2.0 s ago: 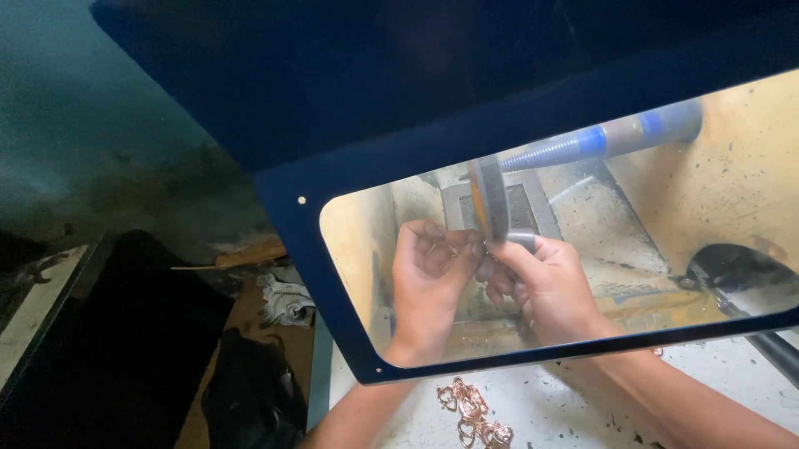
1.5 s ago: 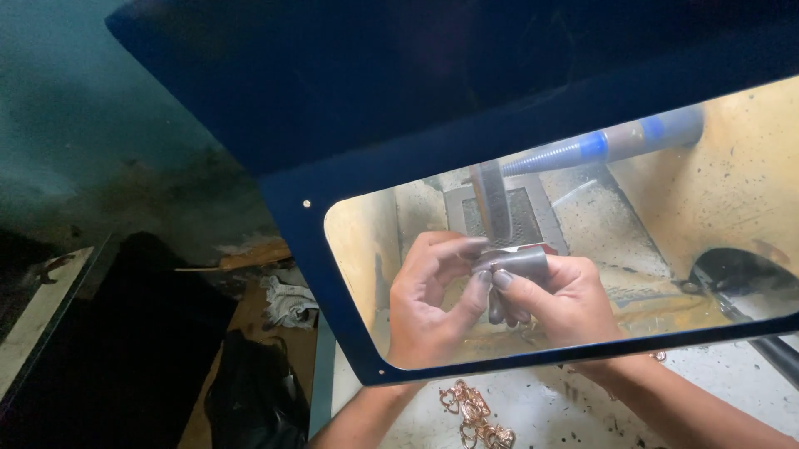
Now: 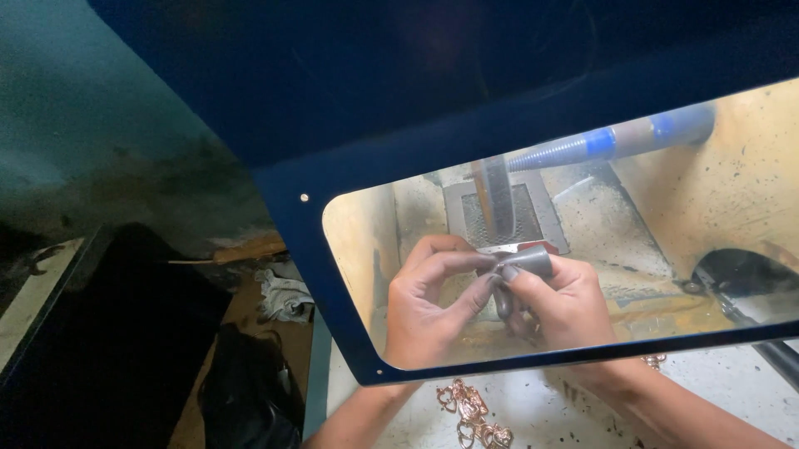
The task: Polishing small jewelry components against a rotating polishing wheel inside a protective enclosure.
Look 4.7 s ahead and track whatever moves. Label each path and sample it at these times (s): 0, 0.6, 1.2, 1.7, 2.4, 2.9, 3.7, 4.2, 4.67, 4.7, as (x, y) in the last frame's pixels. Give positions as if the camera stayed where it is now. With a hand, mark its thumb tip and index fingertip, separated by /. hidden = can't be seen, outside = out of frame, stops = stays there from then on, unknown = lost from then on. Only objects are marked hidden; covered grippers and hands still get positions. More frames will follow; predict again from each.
small copper jewelry piece: (497, 267) (493, 247) (490, 241) (492, 242) (501, 248) (494, 238) (508, 268) (546, 298) hidden hidden
left hand: (494, 278)/(492, 263) (488, 252)/(457, 226) (486, 244)/(454, 224) (490, 248)/(453, 228) (502, 263)/(462, 241) (490, 243)/(458, 224) (512, 279)/(506, 260) (540, 305)/(540, 300) (564, 350)/(563, 349) (564, 354)/(562, 351)
right hand: (501, 270)/(506, 305) (493, 237)/(500, 270) (495, 231)/(508, 266) (499, 238)/(507, 268) (507, 250)/(508, 288) (497, 227)/(512, 262) (517, 277)/(534, 308) (555, 274)/(557, 290) (563, 243)/(552, 260) (563, 243)/(550, 260)

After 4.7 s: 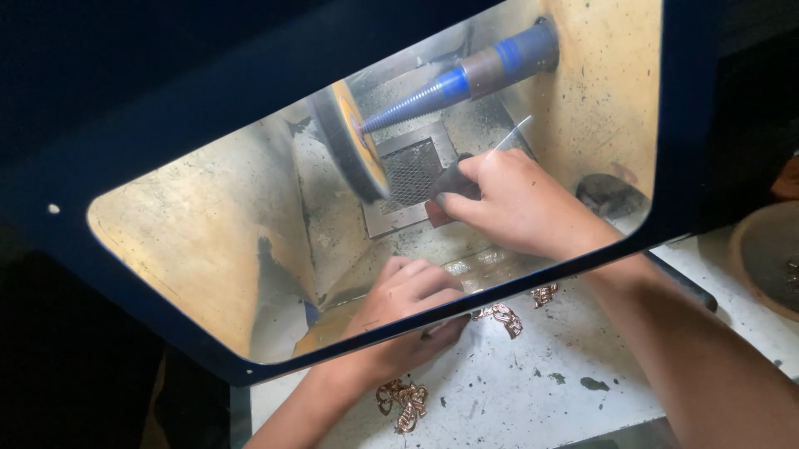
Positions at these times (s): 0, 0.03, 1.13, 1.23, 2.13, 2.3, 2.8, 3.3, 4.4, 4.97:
left hand: (461, 309)/(460, 308) (463, 313)/(459, 311) (362, 239)/(365, 216) (363, 237)/(366, 215) (349, 217)/(349, 202) (330, 235)/(336, 240) unknown
right hand: (445, 203)/(441, 221) (445, 202)/(440, 221) (460, 221)/(448, 214) (454, 225)/(437, 213) (420, 223)/(464, 221) (418, 223)/(462, 225) (443, 205)/(466, 201) (455, 209)/(454, 205) (376, 342)/(372, 338) (395, 330)/(389, 331)

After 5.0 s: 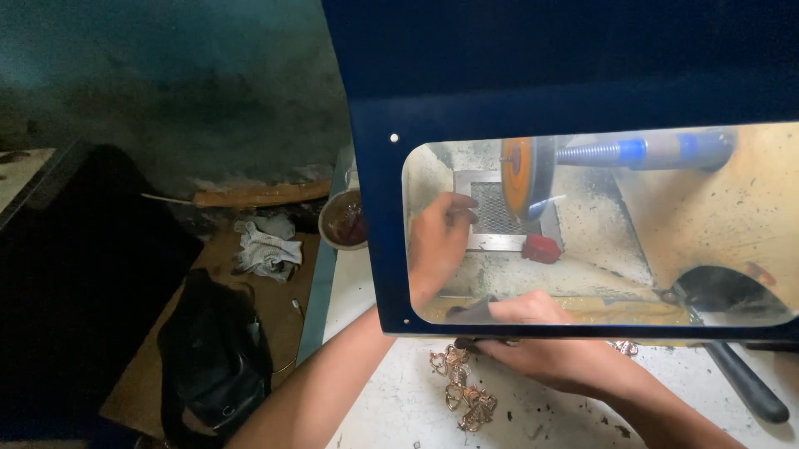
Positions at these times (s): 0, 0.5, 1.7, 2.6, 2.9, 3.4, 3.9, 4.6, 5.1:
left hand: (462, 213)/(477, 204) (463, 220)/(481, 208) (448, 213)/(465, 206) (458, 219)/(474, 212) (461, 221)/(478, 218) (510, 250)/(505, 245) (508, 252)/(508, 249) (503, 230)/(507, 222) (505, 229)/(500, 213)
right hand: (480, 339)/(469, 338) (515, 292)/(486, 287) unknown

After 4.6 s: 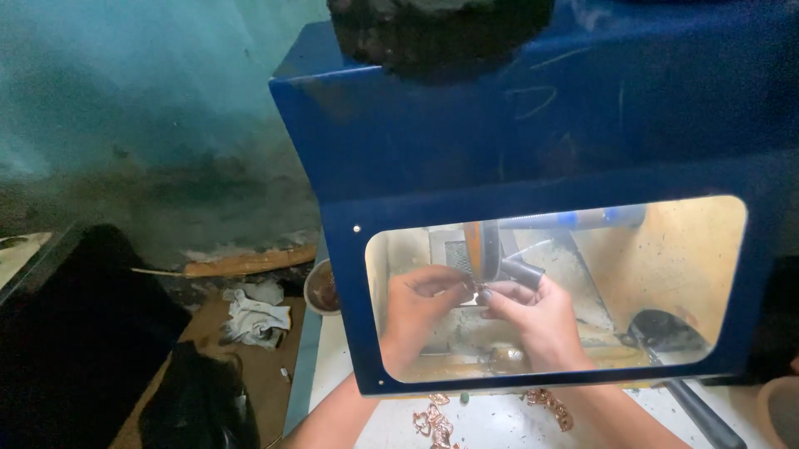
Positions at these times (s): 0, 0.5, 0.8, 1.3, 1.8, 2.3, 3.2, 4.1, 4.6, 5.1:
left hand: (471, 284)/(474, 276) (473, 283)/(468, 268) (474, 280)/(460, 266) (468, 282)/(450, 268) (482, 305)/(460, 283) (475, 282)/(443, 270) (481, 306)/(465, 278) (473, 285)/(446, 271) (478, 302)/(455, 266) (487, 296)/(456, 268)
right hand: (482, 295)/(503, 266) (483, 286)/(504, 262) (484, 286)/(511, 259) (478, 289)/(507, 260) (490, 305)/(524, 255) (486, 288)/(512, 255) (491, 308)/(522, 257) (478, 287)/(508, 256) (484, 301)/(511, 258) (493, 296)/(516, 260)

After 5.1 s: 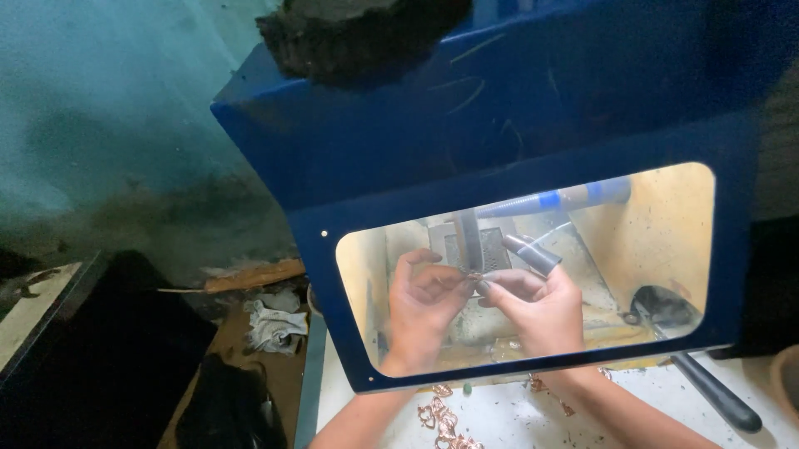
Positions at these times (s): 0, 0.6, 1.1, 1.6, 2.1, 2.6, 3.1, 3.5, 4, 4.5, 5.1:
right hand: (479, 284)/(502, 247) (466, 281)/(497, 245) (462, 283)/(499, 240) (478, 295)/(502, 260) (480, 285)/(505, 240) (481, 283)/(508, 249) (474, 281)/(498, 240) (468, 286)/(500, 240) (479, 298)/(518, 232) (479, 283)/(503, 241) (476, 283)/(501, 244)

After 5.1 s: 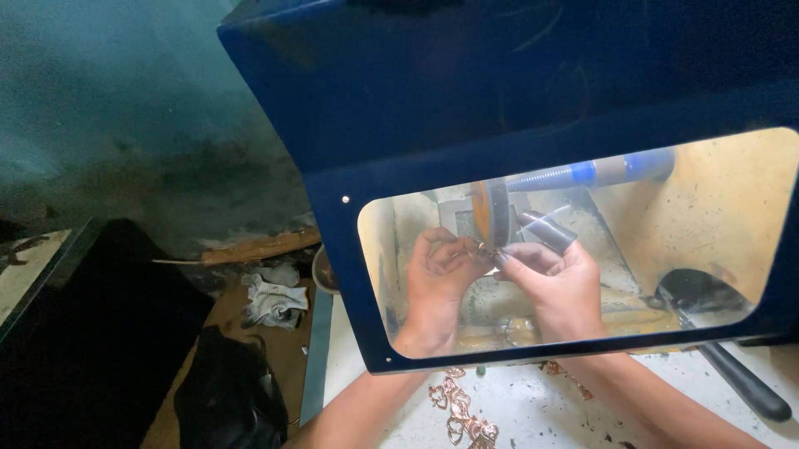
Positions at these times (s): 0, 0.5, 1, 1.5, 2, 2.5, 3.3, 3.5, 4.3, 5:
small copper jewelry piece: (487, 249) (484, 253) (500, 265) (497, 255) (485, 249) (484, 247) (495, 264) (493, 253) (484, 251) (481, 253)
right hand: (496, 262)/(523, 221) (486, 264)/(514, 225) (505, 278)/(542, 220) (504, 254)/(532, 212) (498, 255)/(529, 219) (489, 252)/(523, 215) (505, 277)/(546, 217) (503, 262)/(530, 226) (492, 256)/(519, 226) (489, 258)/(514, 227)

